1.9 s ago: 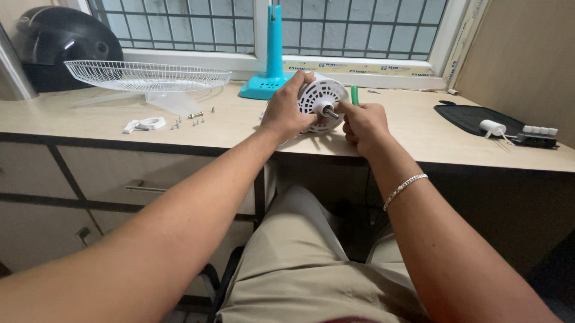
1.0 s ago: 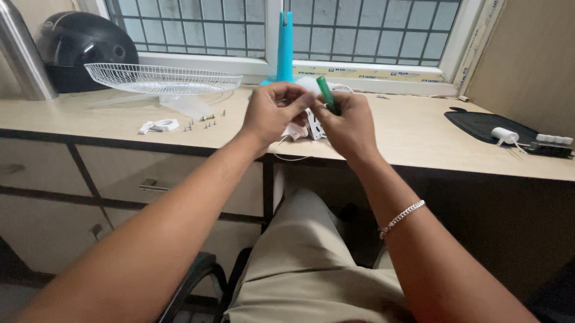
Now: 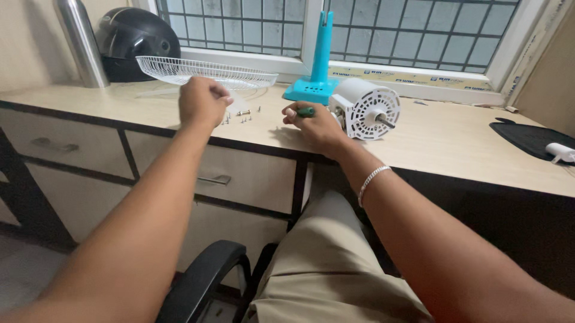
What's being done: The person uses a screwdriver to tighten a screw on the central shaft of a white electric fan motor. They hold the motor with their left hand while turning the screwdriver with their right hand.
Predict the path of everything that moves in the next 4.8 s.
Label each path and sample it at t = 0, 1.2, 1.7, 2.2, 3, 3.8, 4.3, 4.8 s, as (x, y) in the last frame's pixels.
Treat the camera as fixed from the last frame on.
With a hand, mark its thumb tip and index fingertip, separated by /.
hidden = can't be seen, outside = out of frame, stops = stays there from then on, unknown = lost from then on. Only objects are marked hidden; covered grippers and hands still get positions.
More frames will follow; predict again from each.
white electric fan motor: (365, 109) (365, 109) (404, 110) (403, 114) (397, 115) (382, 111) (396, 110) (393, 112)
green-handled screwdriver: (304, 112) (334, 106) (456, 118) (442, 122) (426, 126) (417, 127) (414, 131) (426, 131)
left hand: (230, 101)/(227, 97) (293, 85)/(287, 85) (395, 111)/(371, 98) (377, 139)/(367, 114) (365, 137)/(355, 105) (351, 126)/(334, 94) (389, 61)/(387, 34) (385, 92)/(353, 79)
right hand: (286, 112)/(285, 114) (315, 99)/(309, 102) (438, 98)/(419, 106) (427, 109)/(422, 124) (412, 115)/(403, 127) (396, 124)/(403, 122) (391, 132)/(398, 129) (401, 124)/(405, 129)

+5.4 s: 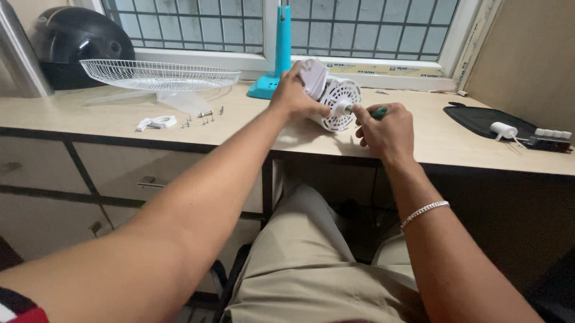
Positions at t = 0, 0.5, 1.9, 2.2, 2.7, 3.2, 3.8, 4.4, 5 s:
white electric fan motor: (333, 100) (318, 103) (334, 100) stops
green-handled screwdriver: (376, 114) (370, 119) (393, 108) (386, 104) (368, 102) (373, 104) (373, 104) (367, 105) (363, 106)
left hand: (328, 113)/(302, 61) (328, 95)/(330, 37) (335, 118)/(314, 72) (332, 120)/(315, 72) (329, 117)/(313, 74) (328, 117)/(315, 76) (328, 117)/(315, 77) (333, 101)/(313, 75) (333, 102)/(311, 77)
right hand: (354, 108)/(358, 122) (346, 113)/(348, 134) (401, 104)/(391, 100) (392, 99)/(383, 104) (355, 92)/(354, 94) (360, 94)/(361, 98) (362, 95)/(362, 98) (358, 96)/(358, 99) (353, 98)/(358, 101)

